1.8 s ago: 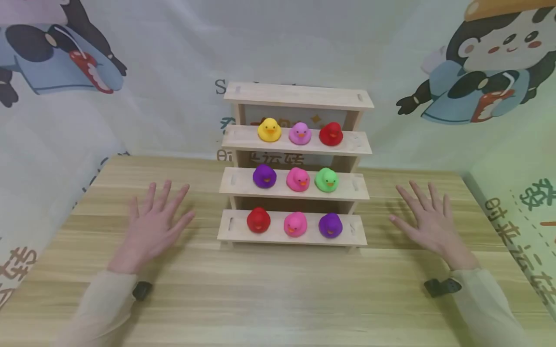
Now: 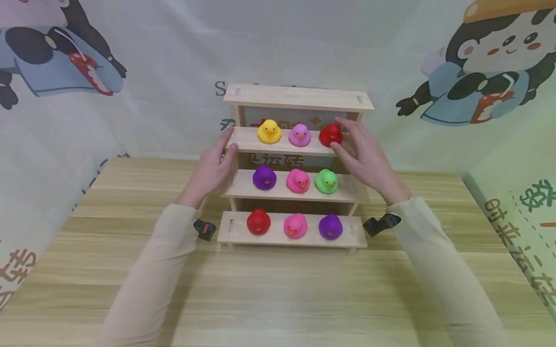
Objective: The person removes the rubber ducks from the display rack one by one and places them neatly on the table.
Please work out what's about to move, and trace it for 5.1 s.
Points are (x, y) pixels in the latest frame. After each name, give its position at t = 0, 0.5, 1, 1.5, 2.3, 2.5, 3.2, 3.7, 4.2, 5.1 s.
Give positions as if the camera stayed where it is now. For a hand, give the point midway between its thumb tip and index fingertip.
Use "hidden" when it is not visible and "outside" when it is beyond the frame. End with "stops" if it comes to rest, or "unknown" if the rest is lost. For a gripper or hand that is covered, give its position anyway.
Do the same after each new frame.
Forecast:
red rubber duck: (331, 136) (330, 136) (331, 135) (331, 135) (332, 136) (333, 137) (379, 136) (402, 150) (404, 175) (406, 188)
right hand: (322, 135) (321, 137) (322, 136) (326, 135) (325, 135) (327, 135) (370, 135) (392, 149) (394, 172) (393, 184)

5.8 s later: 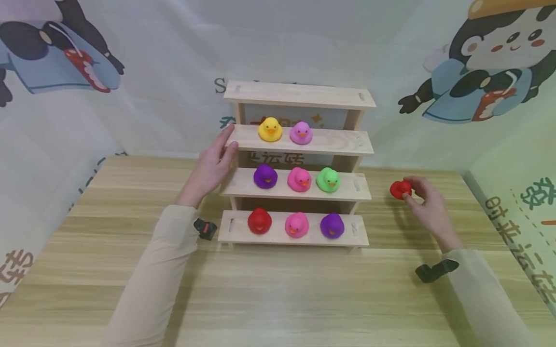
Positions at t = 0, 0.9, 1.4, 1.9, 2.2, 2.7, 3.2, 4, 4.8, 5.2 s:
red rubber duck: (400, 190) (400, 190) (396, 194) (387, 199) (388, 199) (385, 197) stops
right hand: (389, 185) (388, 186) (385, 189) (377, 196) (379, 196) (375, 194) (378, 185) (320, 136) (309, 135) (309, 135)

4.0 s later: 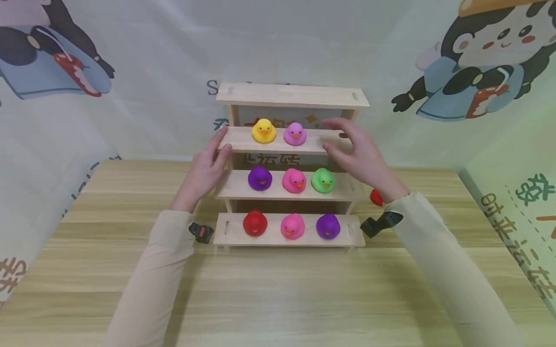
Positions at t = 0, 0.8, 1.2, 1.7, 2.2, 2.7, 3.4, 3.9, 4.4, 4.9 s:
light purple rubber duck: (295, 134) (295, 134) (295, 134) (295, 134) (295, 134) (294, 134) (302, 134) (323, 134) (350, 132) (383, 134)
right hand: (314, 137) (303, 135) (303, 135) (303, 136) (299, 137) (288, 134) (293, 133) (313, 133) (339, 130) (368, 133)

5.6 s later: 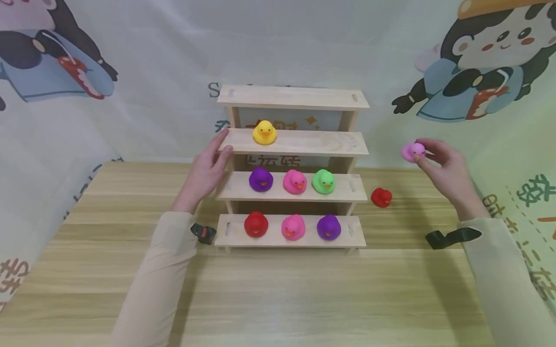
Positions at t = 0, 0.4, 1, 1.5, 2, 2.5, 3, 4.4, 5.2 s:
light purple rubber duck: (414, 151) (414, 166) (408, 185) (403, 196) stops
right hand: (398, 149) (398, 163) (394, 182) (391, 192) (388, 194) (390, 193) (390, 183) (351, 149) (319, 140)

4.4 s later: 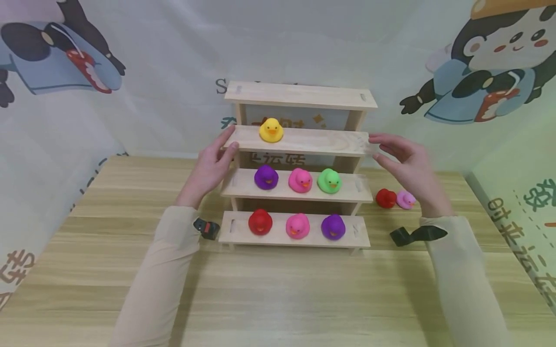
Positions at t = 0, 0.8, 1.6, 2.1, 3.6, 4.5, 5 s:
yellow rubber duck: (271, 130) (271, 130) (271, 130) (271, 130) (305, 135) (335, 136) (354, 143)
right hand: (358, 148) (326, 139) (290, 130) (274, 128) (297, 133) (326, 135) (343, 142)

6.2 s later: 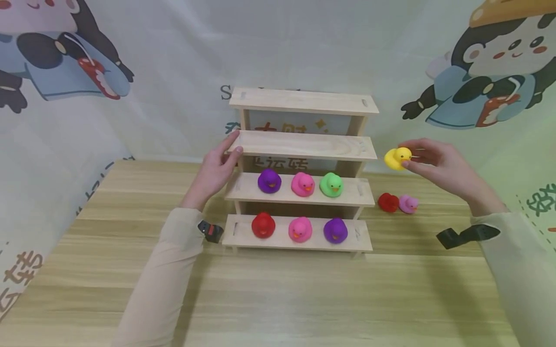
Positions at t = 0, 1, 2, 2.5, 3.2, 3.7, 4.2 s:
yellow rubber duck: (398, 158) (428, 184) (432, 205) (428, 205) stops
left hand: (238, 141) (225, 146) (230, 176) stops
right hand: (385, 158) (412, 181) (418, 200) (414, 200) (418, 191) (406, 183) (394, 179)

